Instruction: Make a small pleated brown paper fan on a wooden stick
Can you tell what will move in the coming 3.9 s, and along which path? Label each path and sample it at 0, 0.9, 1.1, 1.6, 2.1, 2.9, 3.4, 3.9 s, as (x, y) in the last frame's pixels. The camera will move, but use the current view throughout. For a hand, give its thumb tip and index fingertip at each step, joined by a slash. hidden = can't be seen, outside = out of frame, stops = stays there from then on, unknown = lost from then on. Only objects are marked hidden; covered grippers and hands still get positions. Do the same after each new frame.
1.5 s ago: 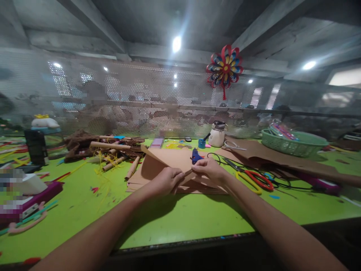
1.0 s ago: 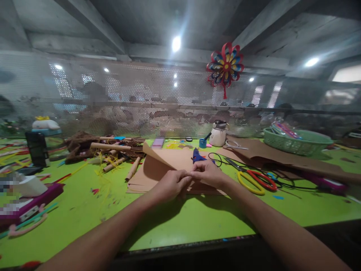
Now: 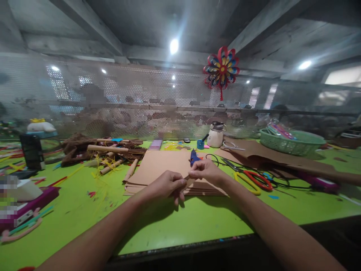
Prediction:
small brown paper strip: (185, 180) (187, 176) (188, 179) (186, 172) (191, 178) (184, 178) (184, 178) (183, 181)
left hand: (190, 182)/(183, 191) (187, 181)/(181, 188) (187, 183)/(181, 190) (183, 171)/(181, 180) (186, 177)/(188, 181) (185, 177)/(185, 179) (187, 178)/(187, 181) (184, 175)/(189, 185)
right hand: (190, 175)/(192, 176) (194, 169)/(196, 173) (194, 172)/(197, 175) (199, 159)/(191, 161) (192, 173)/(189, 177) (188, 178)/(187, 177) (188, 178)/(186, 175) (186, 181)/(184, 180)

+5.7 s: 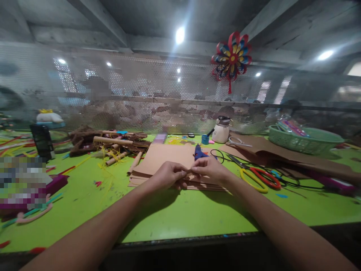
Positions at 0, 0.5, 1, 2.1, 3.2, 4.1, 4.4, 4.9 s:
left hand: (192, 174)/(191, 177) (190, 172)/(189, 179) (189, 170)/(190, 172) (189, 170)/(191, 170) (191, 171)/(189, 174) (189, 173)/(187, 184) stops
right hand: (192, 171)/(193, 172) (192, 170)/(191, 171) (192, 170)/(191, 170) (194, 170)/(193, 169) (193, 169)/(193, 171) (194, 172)/(198, 176) stops

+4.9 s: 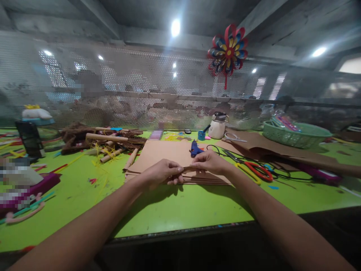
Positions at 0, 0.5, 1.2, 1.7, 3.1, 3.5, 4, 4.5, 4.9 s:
small brown paper strip: (187, 169) (186, 164) (185, 165) (184, 165) (185, 161) (184, 158) (185, 160) (183, 163) (183, 165)
left hand: (185, 169)/(184, 179) (182, 169)/(189, 166) (183, 165)/(183, 163) (183, 164)/(181, 161) (183, 165)/(182, 162) (177, 162)/(182, 160) (180, 161)/(182, 162) (182, 164)/(178, 166) (181, 166)/(180, 165)
right hand: (192, 167)/(194, 171) (195, 161)/(196, 165) (188, 167)/(185, 166) (191, 167)/(185, 163) (189, 162)/(185, 163) (190, 162)/(185, 160) (191, 159)/(189, 167) (188, 164)/(186, 163) (189, 165)/(186, 165)

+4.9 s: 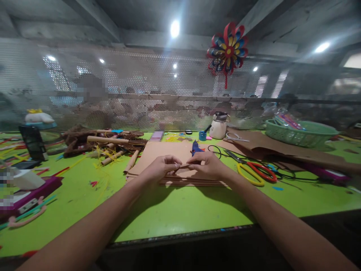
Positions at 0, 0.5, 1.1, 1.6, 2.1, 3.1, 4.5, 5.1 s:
small brown paper strip: (183, 166) (186, 168) (185, 172) (186, 174) (187, 174) (188, 174) (184, 167) (186, 163)
left hand: (182, 167)/(181, 166) (182, 168)/(181, 174) (185, 171)/(183, 173) (185, 173)/(183, 174) (182, 173)/(182, 175) (178, 172)/(182, 174) (182, 168)/(176, 174) (181, 167)/(174, 177)
right hand: (190, 167)/(187, 166) (191, 169)/(189, 171) (190, 172)/(187, 174) (188, 173)/(187, 175) (195, 175)/(194, 176) (199, 177)/(199, 176) (190, 164)/(196, 168) (199, 155)/(193, 158)

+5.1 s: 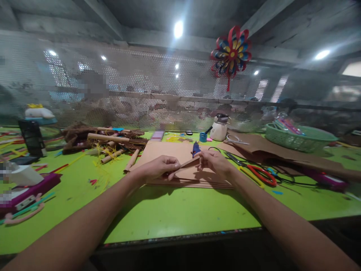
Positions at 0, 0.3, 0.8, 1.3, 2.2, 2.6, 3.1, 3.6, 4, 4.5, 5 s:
small brown paper strip: (187, 164) (196, 163) (187, 167) (186, 173) (189, 175) stops
left hand: (183, 168)/(175, 178) (190, 172)/(186, 180) (186, 160)/(187, 161) (186, 173)/(186, 175) (186, 173)/(186, 176) (182, 175)/(183, 177) (185, 173)/(184, 175) (185, 173)/(183, 176) (182, 174)/(182, 176) (186, 174)/(186, 175) (186, 174)/(186, 177)
right hand: (200, 156)/(195, 159) (197, 173)/(192, 168) (192, 170)/(195, 177) (188, 175)/(188, 177) (194, 174)/(193, 178) (198, 174)/(197, 177) (197, 176)/(195, 177) (197, 176)/(196, 177) (197, 175)/(197, 177) (193, 175)/(194, 177) (197, 177)/(199, 178)

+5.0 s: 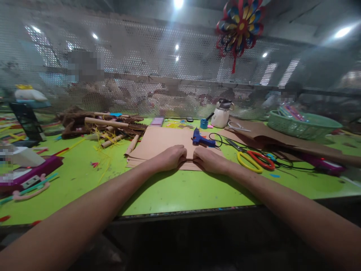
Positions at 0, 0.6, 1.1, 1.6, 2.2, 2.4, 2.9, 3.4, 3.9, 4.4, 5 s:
small brown paper strip: (190, 160) (189, 159) (188, 156) (181, 151) (186, 147) (184, 148) (187, 147) (188, 148) (190, 146) (189, 149) (189, 148)
left hand: (184, 158)/(185, 160) (175, 160)/(180, 161) (176, 158)/(179, 159) (184, 149)/(187, 157) (188, 151)/(187, 151) (190, 151)/(188, 152) (191, 151)/(189, 152) (190, 149)/(192, 151) (191, 149)/(191, 154) (192, 150)/(188, 154) (187, 151)/(187, 156)
right hand: (196, 160)/(197, 161) (200, 162)/(199, 162) (199, 155)/(199, 158) (192, 146)/(191, 146) (191, 148)/(187, 141) (186, 150)/(188, 147) (191, 143)/(193, 145) (194, 142)/(196, 144) (190, 147)/(190, 138) (193, 143)/(193, 138) (198, 150)/(191, 142)

